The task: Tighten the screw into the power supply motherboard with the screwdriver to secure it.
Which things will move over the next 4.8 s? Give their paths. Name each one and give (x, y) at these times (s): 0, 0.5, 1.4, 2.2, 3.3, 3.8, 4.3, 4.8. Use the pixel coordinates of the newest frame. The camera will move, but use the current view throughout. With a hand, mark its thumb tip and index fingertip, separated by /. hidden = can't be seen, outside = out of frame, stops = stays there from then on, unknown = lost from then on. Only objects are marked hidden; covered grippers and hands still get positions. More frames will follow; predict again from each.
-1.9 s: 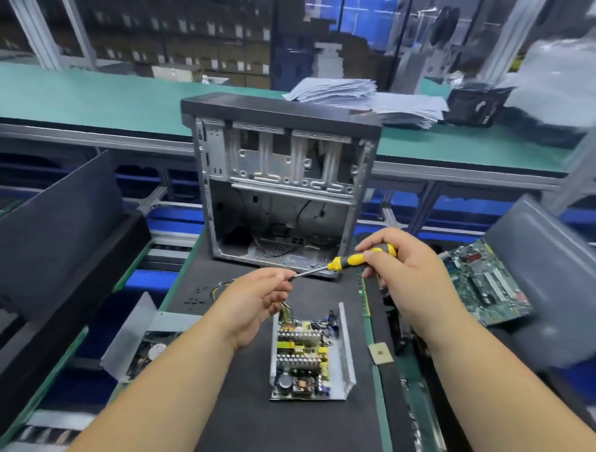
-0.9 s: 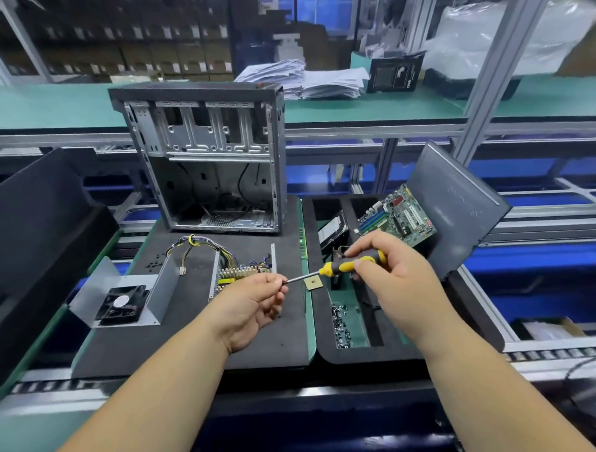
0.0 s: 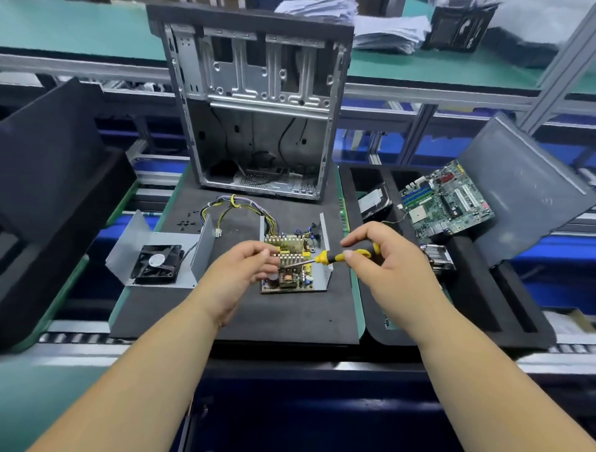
yellow and black screwdriver: (331, 256) (283, 270) (263, 267) (258, 265) (265, 270) (267, 270) (265, 265) (264, 265)
left hand: (265, 254)/(277, 253) (259, 304)/(258, 282) (264, 293)/(257, 281) stops
right hand: (346, 252)/(344, 249) (291, 264)/(288, 260) (275, 261)/(264, 258) (255, 258)/(260, 249) (258, 255)/(274, 248) (261, 254)/(281, 249) (260, 256)/(274, 243) (269, 256)/(271, 248)

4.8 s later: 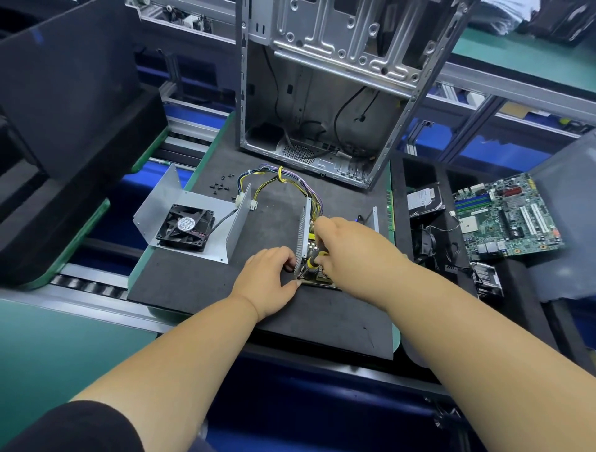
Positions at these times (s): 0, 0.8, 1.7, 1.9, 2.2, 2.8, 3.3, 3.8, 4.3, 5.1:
yellow and black screwdriver: (314, 258) (312, 265) (310, 265) (309, 266) (310, 266) (349, 260) (399, 241) (323, 148) (255, 127) (235, 153)
left hand: (298, 283)/(292, 269) (296, 282)/(292, 269) (297, 282)/(292, 267) (297, 281)/(292, 268) (298, 282)/(292, 268) (271, 270)/(292, 260) (269, 226)/(281, 212) (217, 146)/(224, 131) (186, 137)/(193, 128) (197, 153)/(207, 158)
right hand: (320, 250)/(326, 241) (309, 247)/(327, 244) (314, 242)/(329, 246) (312, 239)/(326, 247) (317, 238)/(326, 247) (352, 251)/(352, 257) (421, 241)/(411, 239) (344, 143)/(333, 141) (269, 122)/(262, 122) (241, 147)/(238, 147)

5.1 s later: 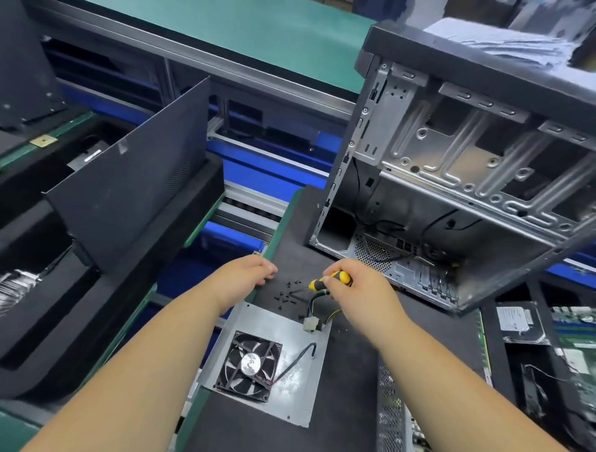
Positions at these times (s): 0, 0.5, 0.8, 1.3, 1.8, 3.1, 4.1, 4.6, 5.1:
yellow and black screwdriver: (319, 284) (339, 277) (421, 276) outside outside outside (526, 363) (500, 374) (538, 409)
open power supply unit with circuit board: (400, 415) (400, 415) (400, 415) (400, 415) (400, 415) (400, 415) (400, 415) (421, 417) (420, 408)
small black screw: (291, 294) (298, 284) (351, 269) (476, 329) (559, 369) (515, 368) hidden hidden hidden
left hand: (269, 268)/(279, 272) (272, 258)/(282, 256) (326, 265)/(339, 266) (463, 322)/(473, 327) (552, 373)/(559, 369) (523, 379)/(546, 382) (422, 362)/(413, 339) (411, 406)/(410, 389) (411, 369)/(425, 367)
right hand: (328, 278)/(324, 277) (352, 273)/(346, 273) (449, 272)/(440, 268) outside outside outside (537, 370)/(540, 387) (514, 381)/(511, 395) (550, 418)/(547, 431)

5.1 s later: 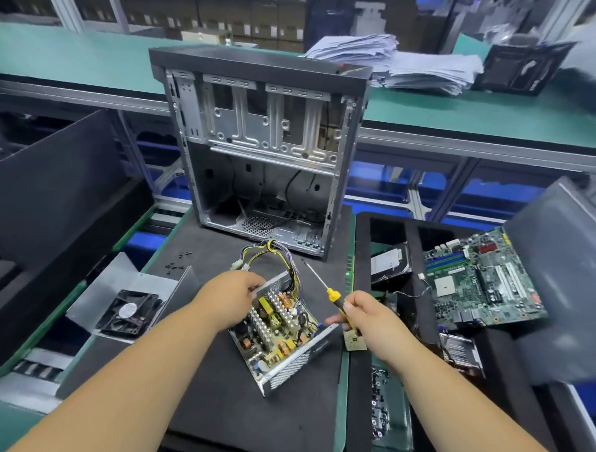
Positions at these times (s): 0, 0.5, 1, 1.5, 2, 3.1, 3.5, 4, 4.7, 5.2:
yellow and black screwdriver: (336, 298) (328, 270) (301, 255) (298, 269) (261, 292) (270, 296) (272, 275) (283, 268) (281, 278) (314, 302)
open power supply unit with circuit board: (279, 331) (258, 324) (258, 321) (261, 322) (254, 322) (255, 329) (251, 325) (244, 319) stops
small black screw: hidden hidden hidden hidden hidden hidden hidden hidden (238, 249) (262, 283)
left hand: (251, 291)/(266, 290) (248, 275)/(276, 275) (216, 301)/(198, 296) (215, 322)/(199, 320) (212, 298)/(216, 280) (262, 319)/(273, 292) (257, 316)/(271, 289) (251, 288)/(261, 277) (235, 243)/(243, 245) (260, 278)/(266, 282)
right hand: (346, 304)/(342, 313) (338, 276)/(333, 287) (307, 258)/(300, 267) (304, 269)/(308, 285) (269, 288)/(282, 302) (277, 296)/(280, 313) (275, 274)/(275, 293) (293, 270)/(292, 285) (294, 282)/(291, 294) (325, 301)/(330, 307)

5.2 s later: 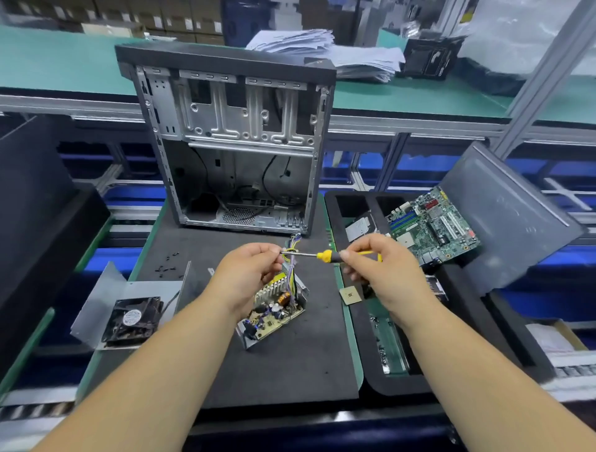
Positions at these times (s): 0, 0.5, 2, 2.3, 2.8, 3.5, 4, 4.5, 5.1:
yellow and black screwdriver: (332, 256) (369, 284) (317, 296) (307, 299) stops
small black screw: (282, 253) (321, 295) hidden hidden hidden hidden hidden hidden hidden
left hand: (275, 251)/(282, 253) (310, 288)/(318, 287) (297, 314)/(274, 281) stops
right hand: (341, 253)/(346, 257) (383, 274)/(382, 278) (315, 295)/(319, 288) (317, 295)/(306, 292) (300, 277)/(326, 279) (305, 280)/(315, 272) (300, 272)/(319, 284) (303, 270)/(321, 279) (303, 275)/(323, 279)

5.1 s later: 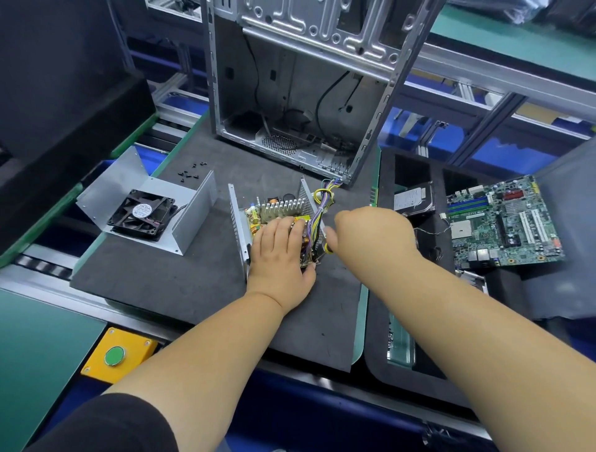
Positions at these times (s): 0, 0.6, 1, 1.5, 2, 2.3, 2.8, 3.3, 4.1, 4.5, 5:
right hand: (329, 221)/(352, 233) (342, 236)/(351, 226) (336, 215)/(351, 232) (324, 228)/(346, 224) (336, 232)/(350, 224) (326, 227)/(357, 235) (328, 229)/(351, 230) (330, 234)/(345, 220) (341, 239)/(350, 229) (336, 241)/(339, 224) (337, 239)/(347, 233)

